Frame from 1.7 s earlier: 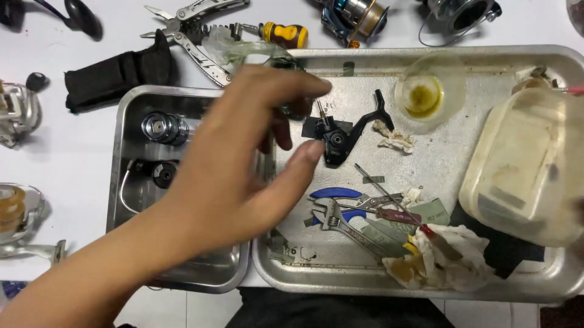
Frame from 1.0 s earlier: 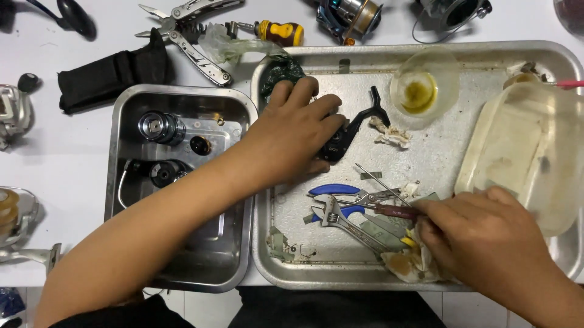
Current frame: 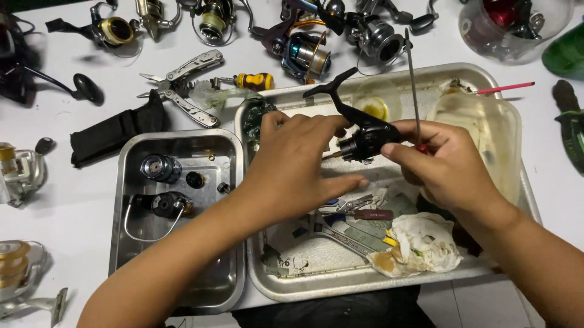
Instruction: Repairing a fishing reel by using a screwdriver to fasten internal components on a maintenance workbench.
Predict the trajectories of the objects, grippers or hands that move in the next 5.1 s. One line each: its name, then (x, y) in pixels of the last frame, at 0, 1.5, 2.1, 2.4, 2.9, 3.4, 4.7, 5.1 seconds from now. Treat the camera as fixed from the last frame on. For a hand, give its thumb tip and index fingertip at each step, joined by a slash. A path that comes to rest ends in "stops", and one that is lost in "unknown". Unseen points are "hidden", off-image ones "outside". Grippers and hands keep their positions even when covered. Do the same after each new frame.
black fishing reel body: (367, 135) (305, 117) (307, 120) (314, 127) (321, 143) (318, 136) (297, 124) (298, 123)
long screwdriver with red and black handle: (418, 123) (343, 105) (346, 112) (352, 120) (354, 129) (385, 125) (360, 104) (387, 104)
left hand: (367, 186)/(348, 125) (337, 120)/(336, 99) (336, 118)/(336, 99) (343, 127)/(338, 104) (337, 138)/(341, 120) (343, 138)/(340, 105) (321, 120)/(323, 96) (330, 122)/(324, 100)
right hand: (385, 148)/(380, 137) (413, 161)/(403, 150) (413, 164)/(402, 153) (408, 171)/(382, 159) (410, 182)/(387, 162) (432, 173)/(418, 161) (411, 165)/(402, 145) (437, 165)/(415, 147)

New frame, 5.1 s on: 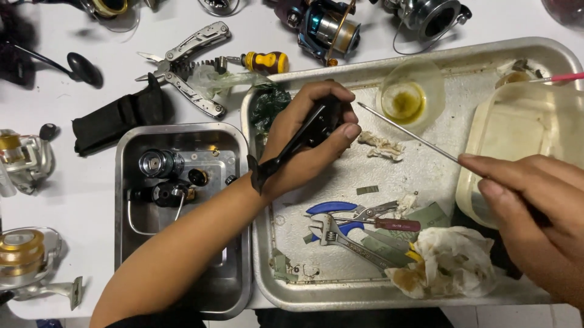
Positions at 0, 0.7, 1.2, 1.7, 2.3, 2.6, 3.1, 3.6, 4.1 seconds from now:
black fishing reel body: (315, 126) (314, 126) (314, 125) (320, 138) (322, 140) (320, 127) (312, 117) (313, 118) (311, 113)
long screwdriver with red and black handle: (454, 159) (434, 163) (433, 164) (429, 167) (417, 159) (446, 144) (459, 123) (463, 120) (463, 115)
left hand: (355, 127)/(349, 98) (353, 122)/(349, 98) (353, 124)/(346, 103) (354, 133)/(359, 111) (344, 139)/(350, 118) (358, 128)/(356, 105) (353, 120)/(347, 94) (356, 126)/(348, 95) (354, 121)/(346, 90)
right hand: (491, 187)/(463, 158) (467, 184)/(442, 160) (465, 186)/(441, 161) (451, 183)/(421, 160) (453, 189)/(419, 153) (462, 151)/(453, 151) (475, 134)/(456, 99) (477, 133)/(461, 96) (471, 135)/(464, 93)

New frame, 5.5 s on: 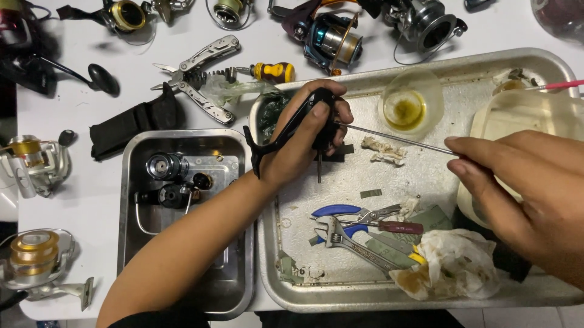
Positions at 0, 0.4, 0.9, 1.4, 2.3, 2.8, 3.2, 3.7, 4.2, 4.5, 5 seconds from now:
long screwdriver with red and black handle: (447, 151) (445, 156) (438, 164) (440, 167) (431, 172) (434, 173) (425, 169) (424, 172) (422, 171) (422, 171) (425, 178)
left hand: (323, 106)/(344, 92) (322, 107)/(343, 92) (320, 106)/(339, 91) (323, 108)/(342, 94) (339, 123)/(348, 98) (358, 136)/(349, 101) (326, 120)/(343, 94) (316, 114)/(341, 94) (315, 115)/(340, 94) (319, 117)/(339, 95) (328, 132)/(341, 107)
right hand: (456, 164)/(449, 143) (451, 167)/(447, 149) (446, 177)/(441, 156) (449, 180)/(444, 161) (441, 184)/(428, 162) (447, 188)/(415, 160) (441, 193)/(411, 155) (441, 194)/(410, 156) (442, 192)/(412, 157) (441, 192)/(410, 156) (435, 187)/(396, 162)

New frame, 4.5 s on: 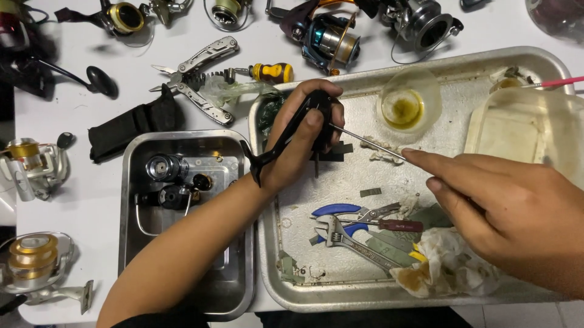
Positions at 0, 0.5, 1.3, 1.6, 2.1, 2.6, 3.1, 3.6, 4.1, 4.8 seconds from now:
black fishing reel body: (311, 121) (310, 126) (306, 132) (310, 133) (319, 135) (313, 131) (317, 128) (305, 119) (304, 121) (301, 113)
long screwdriver with red and black handle: (420, 167) (423, 174) (401, 178) (401, 175) (404, 179) (396, 174) (410, 168) (413, 151) (396, 142) (387, 100)
left hand: (318, 114)/(337, 93) (326, 129)/(339, 104) (322, 126)/(335, 116) (331, 129)/(340, 118) (337, 130)/(342, 118) (335, 121)/(339, 115) (332, 117)/(339, 109) (302, 91)/(318, 93) (301, 96)/(317, 97) (292, 82)/(315, 88)
right hand: (439, 188)/(408, 153) (433, 184)/(394, 160) (420, 203)/(379, 161) (424, 200)/(389, 164) (419, 193)/(378, 162) (423, 192)/(382, 158) (426, 170)/(443, 183) (429, 163)/(401, 137) (426, 158)/(417, 144) (372, 98)/(382, 81)

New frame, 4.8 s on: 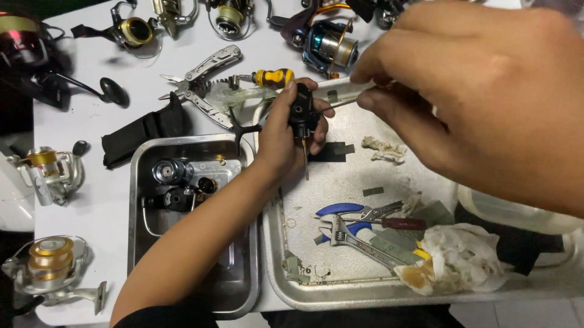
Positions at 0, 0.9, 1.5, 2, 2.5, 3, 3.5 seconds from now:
black fishing reel body: (301, 113) (299, 115) (301, 114) (296, 121) (289, 121) stops
long screwdriver with red and black handle: (379, 94) (389, 94) (390, 111) (394, 133) (391, 141) (402, 144) (404, 148)
left hand: (291, 83)/(314, 88) (299, 86)/(321, 93) (300, 84)/(323, 93) (302, 91)/(321, 95) (296, 90)/(315, 93) stops
right hand: (365, 92)/(373, 76) (393, 95)/(398, 77) (399, 117)/(394, 103) (416, 144)/(387, 125) (432, 147)/(379, 133) (408, 148)/(384, 139) (416, 155)/(378, 133)

